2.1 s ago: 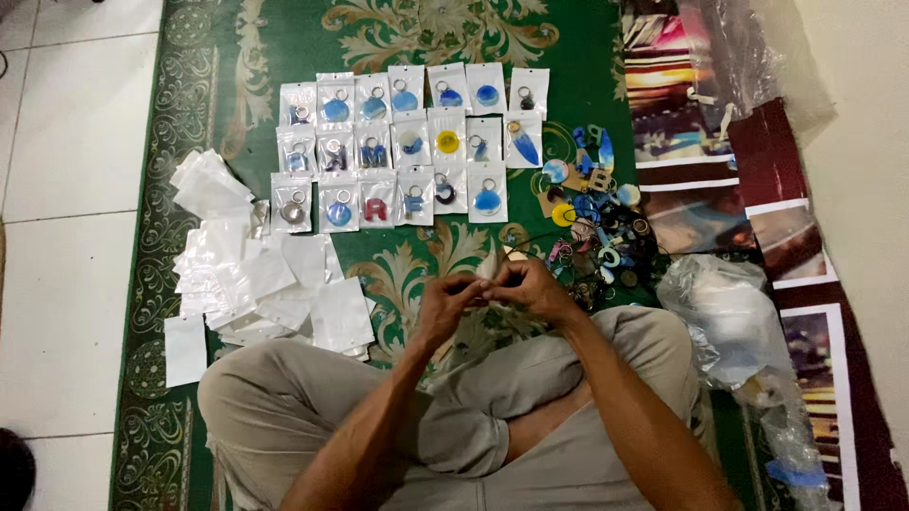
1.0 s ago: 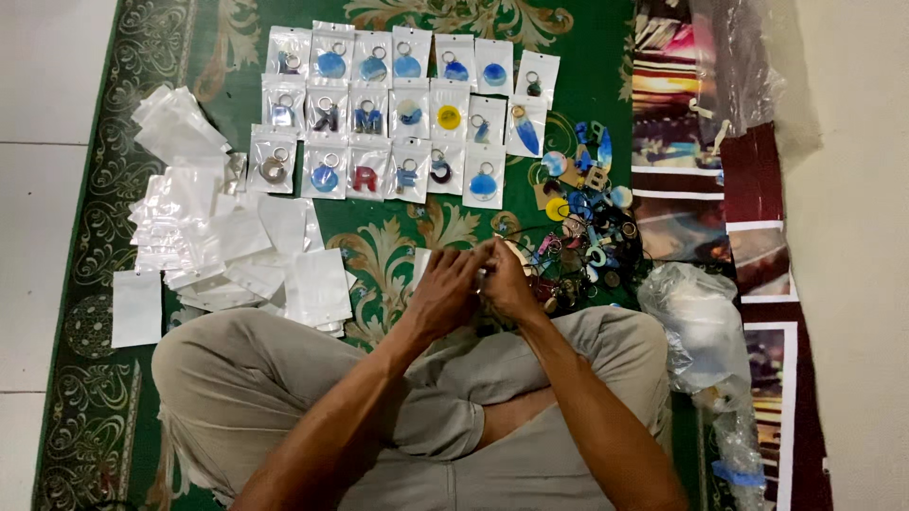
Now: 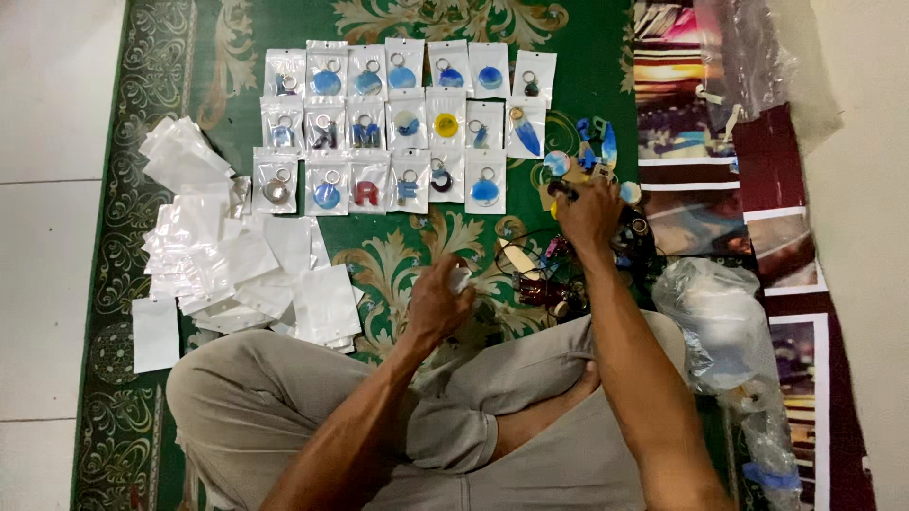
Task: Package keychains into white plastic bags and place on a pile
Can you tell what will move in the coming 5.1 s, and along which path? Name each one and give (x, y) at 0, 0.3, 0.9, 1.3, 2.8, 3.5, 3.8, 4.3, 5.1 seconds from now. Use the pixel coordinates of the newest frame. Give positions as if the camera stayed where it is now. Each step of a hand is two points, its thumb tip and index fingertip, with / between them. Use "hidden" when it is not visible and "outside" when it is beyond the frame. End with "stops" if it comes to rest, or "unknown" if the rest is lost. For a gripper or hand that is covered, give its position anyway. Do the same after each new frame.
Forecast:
white plastic zip bag: (459, 280) (443, 266) (443, 299) stops
dark blue letter J keychain: hidden (599, 170) (469, 267) (470, 265) (472, 261) stops
left hand: (469, 289)/(465, 266) (457, 273)/(452, 254) (459, 259)/(459, 270) (461, 260)/(461, 267) (468, 266)/(465, 249) (459, 254)/(460, 258) stops
right hand: (561, 192)/(571, 191) (592, 170)/(596, 171) (479, 274)/(480, 257) (476, 275)/(479, 250) (482, 258)/(480, 270) (480, 256)/(475, 276) (479, 255)/(478, 277) (481, 256)/(479, 266) (477, 260)/(475, 257)

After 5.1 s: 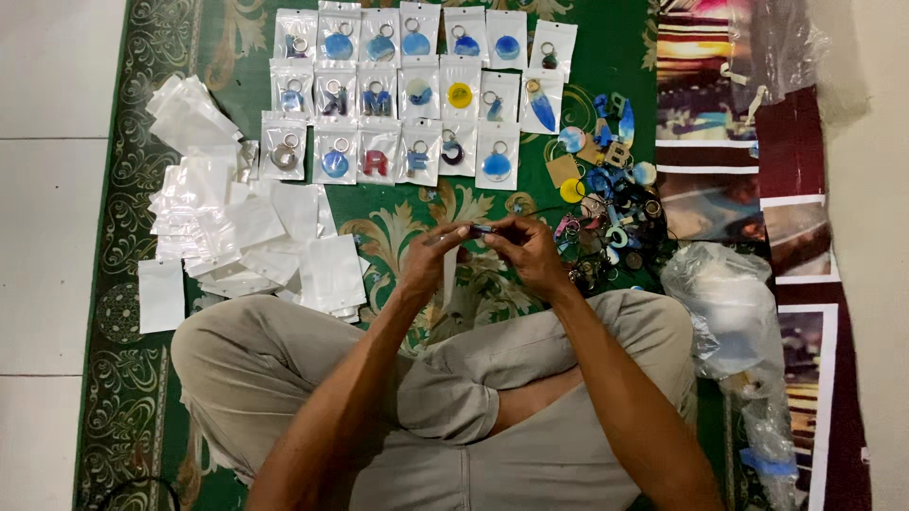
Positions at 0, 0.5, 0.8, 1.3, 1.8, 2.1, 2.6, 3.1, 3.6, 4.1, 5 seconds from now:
white plastic zip bag: (449, 270) (445, 271) (447, 271) (448, 272) (451, 265) (427, 266) (468, 251) (442, 228) (423, 225) (429, 226) (441, 230)
dark blue letter J keychain: (479, 230) (475, 237) (479, 235) (479, 231) (478, 230) (473, 248) (498, 247) (474, 249) (450, 252) (447, 247) (448, 234)
left hand: (467, 230)/(469, 226) (464, 236)/(463, 226) (469, 235)/(469, 228) (474, 240)/(470, 224) (484, 251)/(471, 216) (481, 259)/(470, 204) (508, 285)/(491, 213) (462, 224)/(472, 232) (433, 216)/(455, 219) (431, 220)/(457, 220) (468, 217)/(480, 233)
right hand: (486, 235)/(485, 232) (487, 235)/(483, 230) (497, 227)/(489, 226) (491, 238)/(490, 227) (493, 229)/(490, 228) (485, 244)/(488, 244) (483, 260)/(481, 260) (458, 252)/(463, 259) (463, 257)/(465, 248) (456, 249)/(465, 246) (469, 240)/(484, 242)

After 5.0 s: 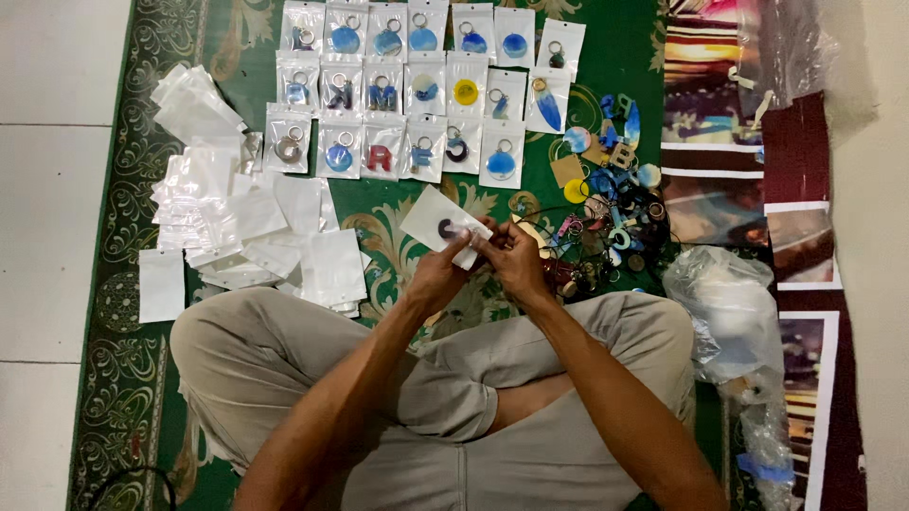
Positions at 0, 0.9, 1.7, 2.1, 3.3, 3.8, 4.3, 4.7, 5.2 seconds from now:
white plastic zip bag: (445, 227) (447, 232) (446, 234) (436, 229) (474, 253) (472, 255) (474, 261) (480, 216) (557, 149)
dark blue letter J keychain: (452, 231) (447, 231) (443, 230) (429, 227) (477, 261) (474, 264) (477, 271) (480, 220) (553, 155)
left hand: (473, 215)/(484, 232) (463, 214)/(486, 230) (467, 225)/(478, 230) (451, 211)/(477, 238) (469, 221)/(474, 230) (477, 221)/(473, 241) (481, 235)/(476, 240) (438, 203)/(456, 225) (469, 240)/(464, 243)
right hand: (472, 238)/(487, 241) (469, 250)/(485, 224) (464, 248)/(481, 229) (476, 231)/(472, 234) (486, 224)/(495, 238) (483, 225)/(494, 241) (476, 229)/(492, 243) (497, 218)/(501, 223) (574, 151)/(574, 151)

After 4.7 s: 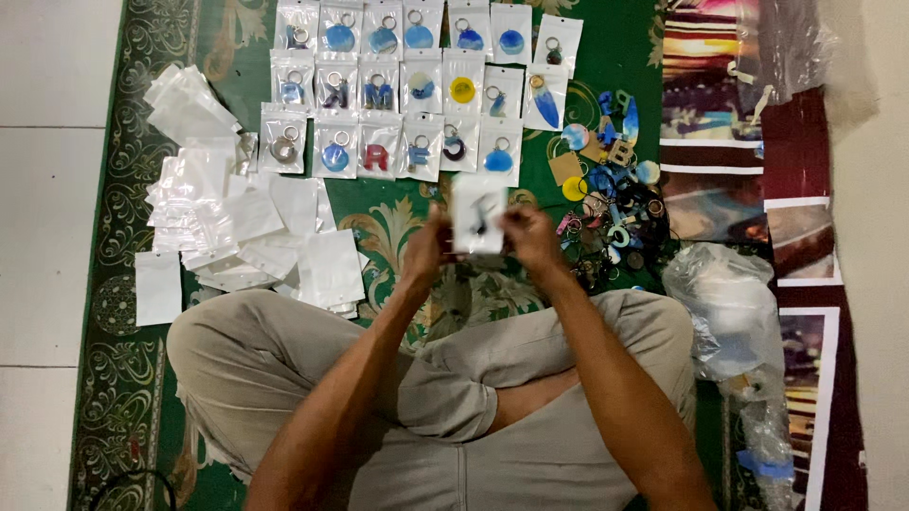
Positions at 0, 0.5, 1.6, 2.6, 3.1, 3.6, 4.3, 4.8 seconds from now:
white plastic zip bag: (479, 214) (556, 146) (534, 145) (536, 152) stops
dark blue letter J keychain: (479, 219) (552, 152) (531, 150) (534, 160) stops
white plastic zip bag: (331, 268) (331, 268) (331, 268) (331, 268) (331, 268) (345, 258) (336, 274) (372, 246)
round blue and pink keychain: (575, 136) (575, 136) (575, 136) (575, 136) (578, 161) (575, 189) (568, 204) (568, 204)
left hand: (436, 202)/(455, 224) (468, 239)/(463, 242) (468, 242)/(465, 244) (464, 238)/(460, 239) (456, 231)/(448, 233) (350, 258)/(346, 227) (318, 244)/(324, 250) (335, 233)/(336, 227)
right hand: (496, 217)/(500, 222) (573, 148)/(573, 148) (539, 171)/(563, 143) (543, 159)/(554, 133) (574, 173)/(584, 163) (573, 195)/(587, 183) (487, 235)/(498, 221) (415, 249)/(417, 238)

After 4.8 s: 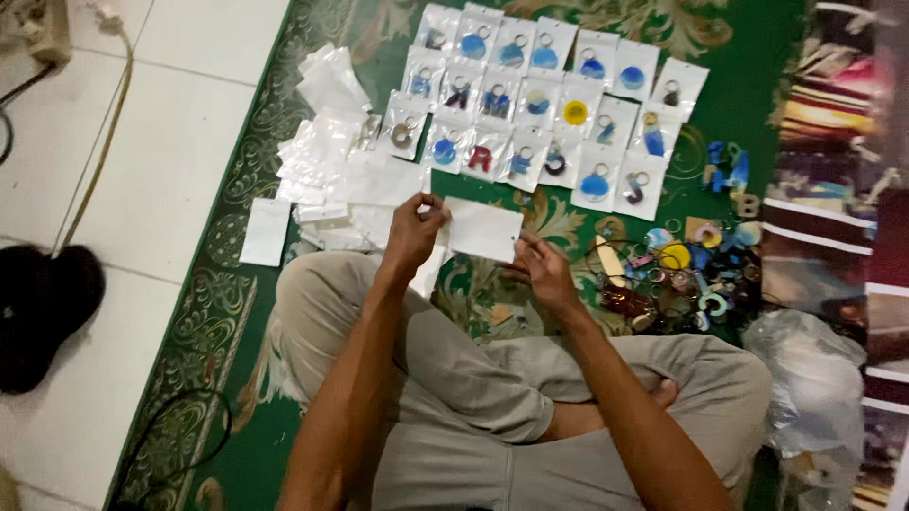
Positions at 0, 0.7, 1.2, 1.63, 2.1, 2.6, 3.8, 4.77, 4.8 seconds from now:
white plastic zip bag: (481, 230) (597, 250) (591, 241) (555, 254) (574, 260) (571, 265) (573, 265) (547, 274) (548, 274)
left hand: (443, 213)/(443, 208) (565, 262)/(561, 254) (562, 260)/(558, 263) (538, 254)/(537, 260) (561, 277)/(576, 236) (564, 285)/(555, 244) (566, 280)/(559, 206) (565, 313)/(594, 265) (567, 312)/(595, 265)
right hand: (516, 243)/(514, 236) (554, 262)/(555, 273) (566, 262)/(567, 267) (556, 263)/(556, 250) (572, 265)/(567, 255) (576, 264)/(596, 267) (575, 268)/(575, 263) (553, 278)/(558, 279) (553, 277)/(560, 280)

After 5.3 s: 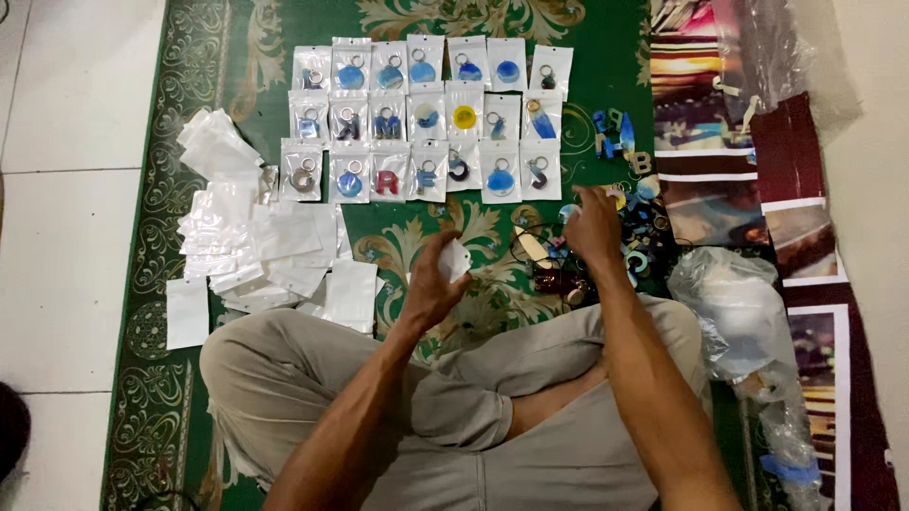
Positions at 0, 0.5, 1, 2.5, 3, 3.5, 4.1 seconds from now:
white plastic zip bag: (453, 261) (447, 257) (440, 281) (433, 278) stops
round blue and pink keychain: (570, 214) (564, 244) (516, 226) (465, 248) stops
left hand: (466, 277)/(459, 235) (462, 245)/(448, 221) (464, 254)/(455, 249) (448, 255)/(442, 242) (446, 253)/(438, 241) (453, 252)/(444, 241) (460, 254)/(448, 237)
right hand: (577, 210)/(574, 189) (566, 243)/(571, 234) (517, 236)/(528, 210) (485, 250)/(482, 258) (477, 259)/(476, 270) (482, 246)/(476, 244) (483, 248)/(482, 243)

